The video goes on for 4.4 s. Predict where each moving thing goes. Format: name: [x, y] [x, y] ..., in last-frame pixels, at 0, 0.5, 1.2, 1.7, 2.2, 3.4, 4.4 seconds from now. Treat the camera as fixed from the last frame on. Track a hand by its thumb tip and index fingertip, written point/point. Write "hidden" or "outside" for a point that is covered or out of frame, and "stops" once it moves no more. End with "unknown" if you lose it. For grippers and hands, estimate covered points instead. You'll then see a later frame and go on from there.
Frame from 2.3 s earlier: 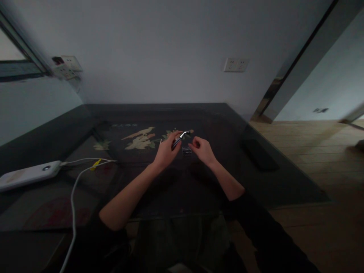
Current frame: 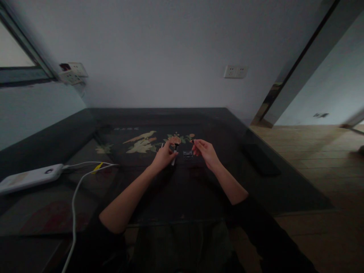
metal nail clipper: [172, 149] [173, 158] stops
dark artificial nail tip: [193, 141] [191, 142] [192, 142] [190, 144] [185, 149] stops
left hand: [176, 153]/[175, 146] [175, 155]/[176, 154] [175, 157]/[176, 154] [178, 151]/[180, 147] [185, 153]/[187, 150] [184, 150]/[182, 146] [184, 152]/[183, 148]
right hand: [194, 140]/[191, 144] [192, 141]/[190, 145] [192, 141]/[189, 146] [190, 142]/[187, 149] [185, 148]/[184, 156] [186, 147]/[187, 154] [186, 147]/[189, 153]

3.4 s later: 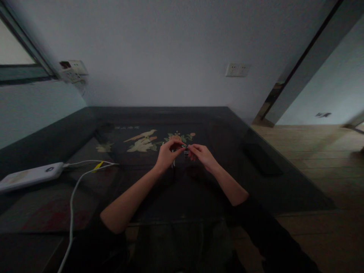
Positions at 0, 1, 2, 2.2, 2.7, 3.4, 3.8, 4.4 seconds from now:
white nail file: [161, 146] [161, 146] [161, 146] [161, 146] [161, 146] [161, 154] [161, 157] [185, 141]
dark artificial nail tip: [187, 147] [187, 149] [187, 147] [188, 149] [188, 150] [186, 146] [190, 142] [194, 138]
left hand: [185, 149]/[183, 145] [185, 151]/[184, 147] [186, 149]/[185, 146] [187, 150]/[186, 147] [188, 151]/[187, 149] [186, 151]/[186, 141] [165, 155]/[161, 156] [184, 148]/[183, 149]
right hand: [187, 146]/[188, 153] [187, 146]/[190, 152] [189, 146]/[184, 151] [191, 148]/[183, 150] [190, 150]/[182, 150] [189, 148]/[184, 147] [190, 145]/[188, 142] [197, 140]/[192, 140]

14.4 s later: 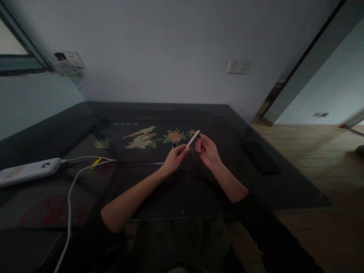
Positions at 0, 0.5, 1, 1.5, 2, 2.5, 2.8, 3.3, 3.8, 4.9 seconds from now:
left hand: [191, 148]/[193, 150] [192, 150]/[194, 151] [190, 148]/[193, 150] [191, 150]/[194, 151] [191, 149]/[194, 150] [191, 149]/[194, 151] [193, 152]/[197, 152] [190, 148]/[192, 149] [192, 153]/[195, 152] [192, 153]/[193, 138]

